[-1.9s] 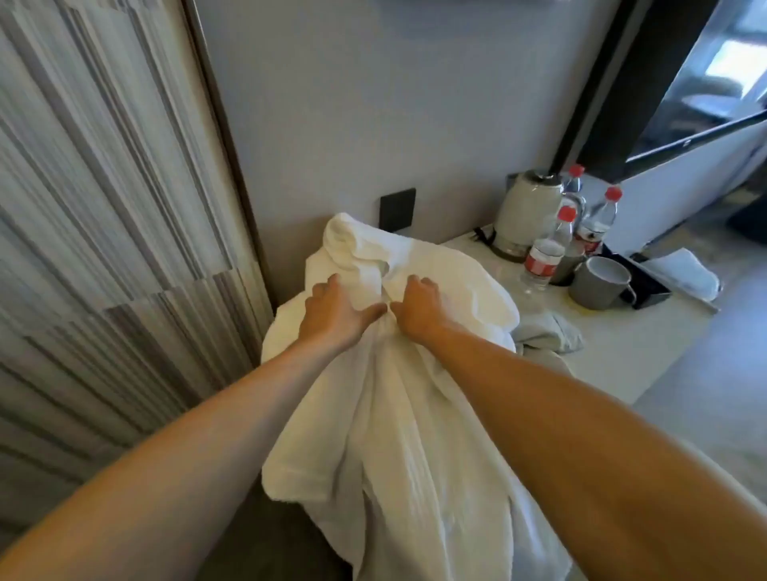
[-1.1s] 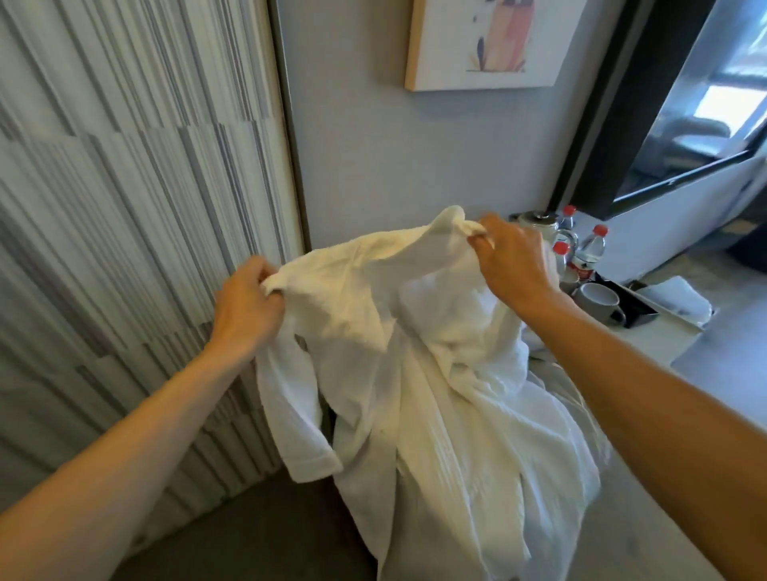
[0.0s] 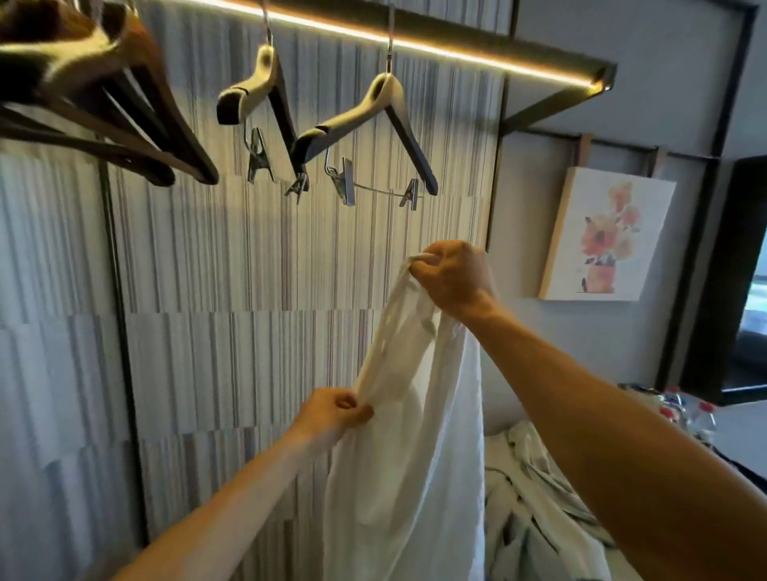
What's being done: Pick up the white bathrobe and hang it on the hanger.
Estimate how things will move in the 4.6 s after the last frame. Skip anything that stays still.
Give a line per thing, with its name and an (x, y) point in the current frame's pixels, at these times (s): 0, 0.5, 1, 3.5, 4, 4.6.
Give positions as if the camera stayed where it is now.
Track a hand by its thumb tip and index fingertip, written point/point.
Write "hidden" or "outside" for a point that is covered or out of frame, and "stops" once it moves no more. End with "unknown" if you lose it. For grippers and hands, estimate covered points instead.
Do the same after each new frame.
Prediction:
white bathrobe: (413, 449) (391, 447) (304, 442) (142, 444) (221, 518) outside
dark hanger with metal clips: (268, 72) (268, 72) (268, 72) (258, 36) (305, 281) (370, 374)
left hand: (374, 411)/(359, 422) (359, 387)/(357, 393) (256, 334)/(248, 334) (193, 277)/(179, 262) (254, 362)/(240, 365) (223, 405)/(212, 418)
right hand: (412, 257)/(414, 269) (401, 252)/(403, 262) (383, 234)/(386, 248) (245, 68)/(252, 77) (310, 350)/(314, 339) (373, 388)/(371, 399)

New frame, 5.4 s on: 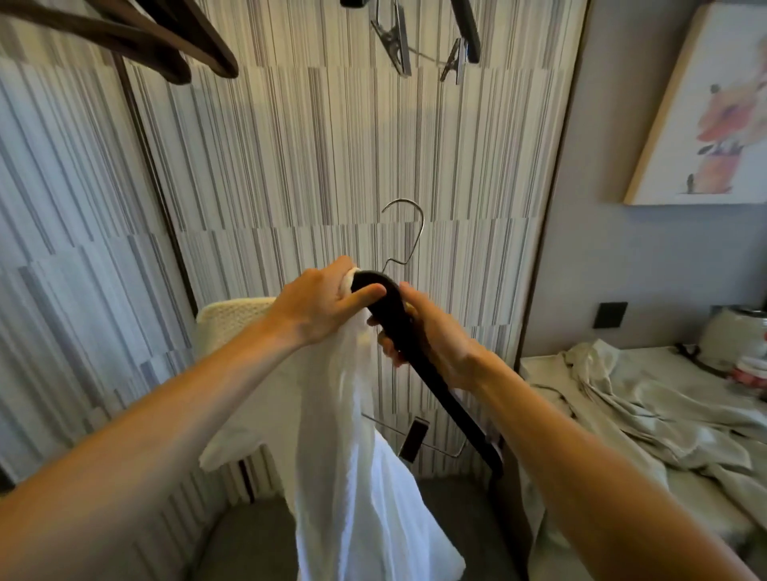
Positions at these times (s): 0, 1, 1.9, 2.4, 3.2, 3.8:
white bathrobe: (336, 455) (333, 463) (281, 461) (282, 465) (340, 392) (353, 346)
dark hanger with metal clips: (374, 294) (277, 273) (264, 273) (222, 281) (279, 228) (301, 176)
left hand: (380, 285)/(352, 289) (270, 268)/(252, 276) (259, 263)/(240, 275) (213, 277)/(198, 279) (273, 221)/(253, 245) (305, 121)/(286, 135)
right hand: (397, 286)/(367, 327) (394, 377)/(402, 369) (313, 363)/(327, 384) (372, 330)/(384, 346) (338, 249)/(338, 235) (319, 218)/(336, 255)

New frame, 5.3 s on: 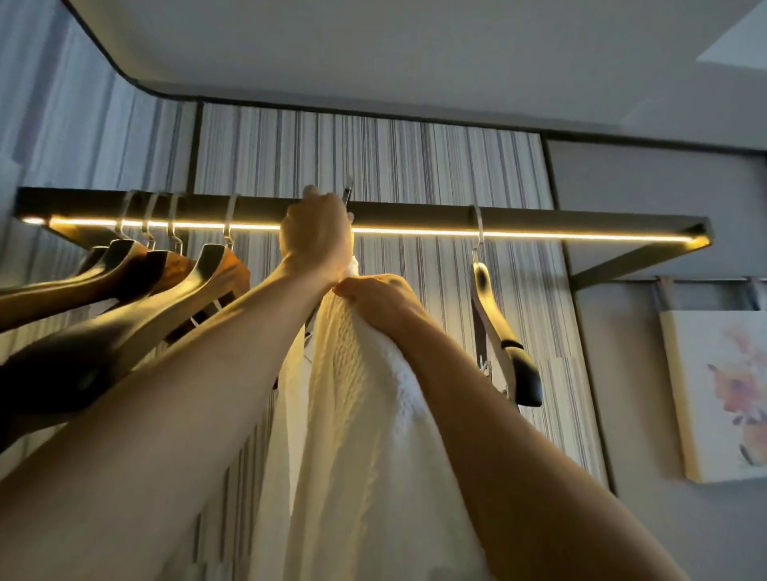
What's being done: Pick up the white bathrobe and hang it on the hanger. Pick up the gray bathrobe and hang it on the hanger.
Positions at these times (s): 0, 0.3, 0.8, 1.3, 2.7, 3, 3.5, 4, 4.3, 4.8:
white bathrobe: (360, 455) (384, 470) (394, 566) outside stops
dark hanger with metal clips: (343, 252) (352, 272) (364, 273) stops
left hand: (347, 208)/(329, 213) (364, 239)/(349, 247) (389, 290)/(374, 289) outside outside outside (721, 579)/outside outside outside unknown
right hand: (338, 285)/(340, 293) (362, 307)/(367, 313) (374, 317)/(375, 326) outside outside outside outside outside outside outside

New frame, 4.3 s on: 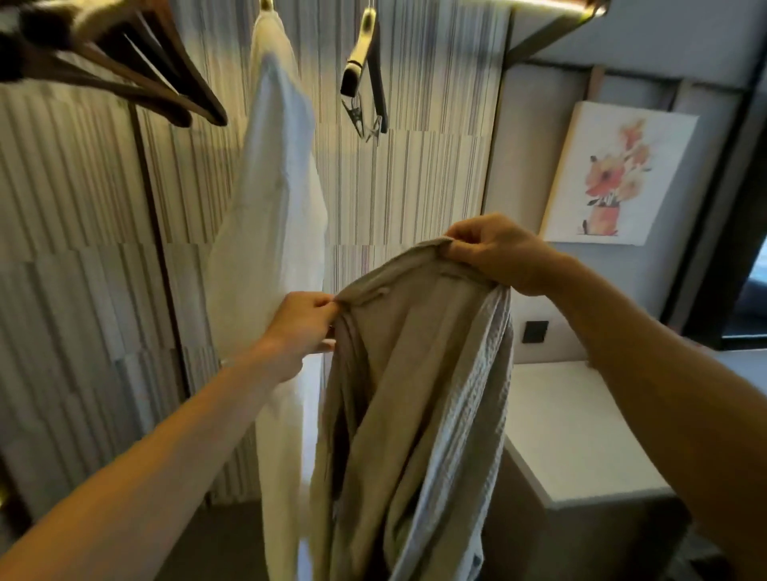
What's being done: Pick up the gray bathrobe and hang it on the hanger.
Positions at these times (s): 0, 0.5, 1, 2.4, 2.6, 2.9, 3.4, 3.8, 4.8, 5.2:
gray bathrobe: (413, 419) (392, 433) (392, 492) (317, 304) (320, 307) (345, 310) (411, 424) (399, 543) outside outside
dark hanger with metal clips: (368, 26) (368, 26) (368, 26) hidden hidden outside (434, 244) (458, 351) (352, 415) (329, 438)
left hand: (343, 302)/(351, 321) (301, 311)/(279, 312) (263, 306)/(263, 329) (338, 137)/(321, 144) (340, 146)/(326, 158) (350, 160)/(337, 175) (387, 276)/(387, 284) (349, 376)/(332, 396) (372, 428)/(349, 393) (350, 442)/(322, 428)
right hand: (441, 247)/(436, 257) (482, 274)/(472, 285) (465, 253)/(469, 275) unknown

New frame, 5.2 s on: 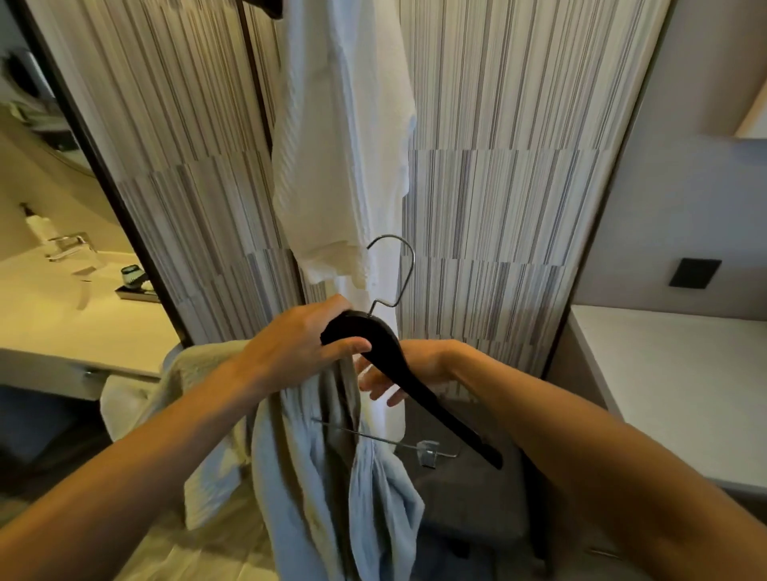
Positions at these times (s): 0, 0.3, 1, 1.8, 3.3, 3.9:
gray bathrobe: (318, 473) (297, 479) (259, 490) (245, 477) (607, 90) (463, 26)
dark hanger with metal clips: (362, 332) (322, 320) (215, 331) (196, 308) outside outside
left hand: (371, 336)/(355, 321) (329, 327)/(311, 310) (219, 341)/(204, 322) (200, 322)/(185, 305) outside outside
right hand: (364, 381)/(356, 380) (354, 399)/(351, 393) (387, 338)/(371, 341) (261, 359)/(268, 339) outside outside

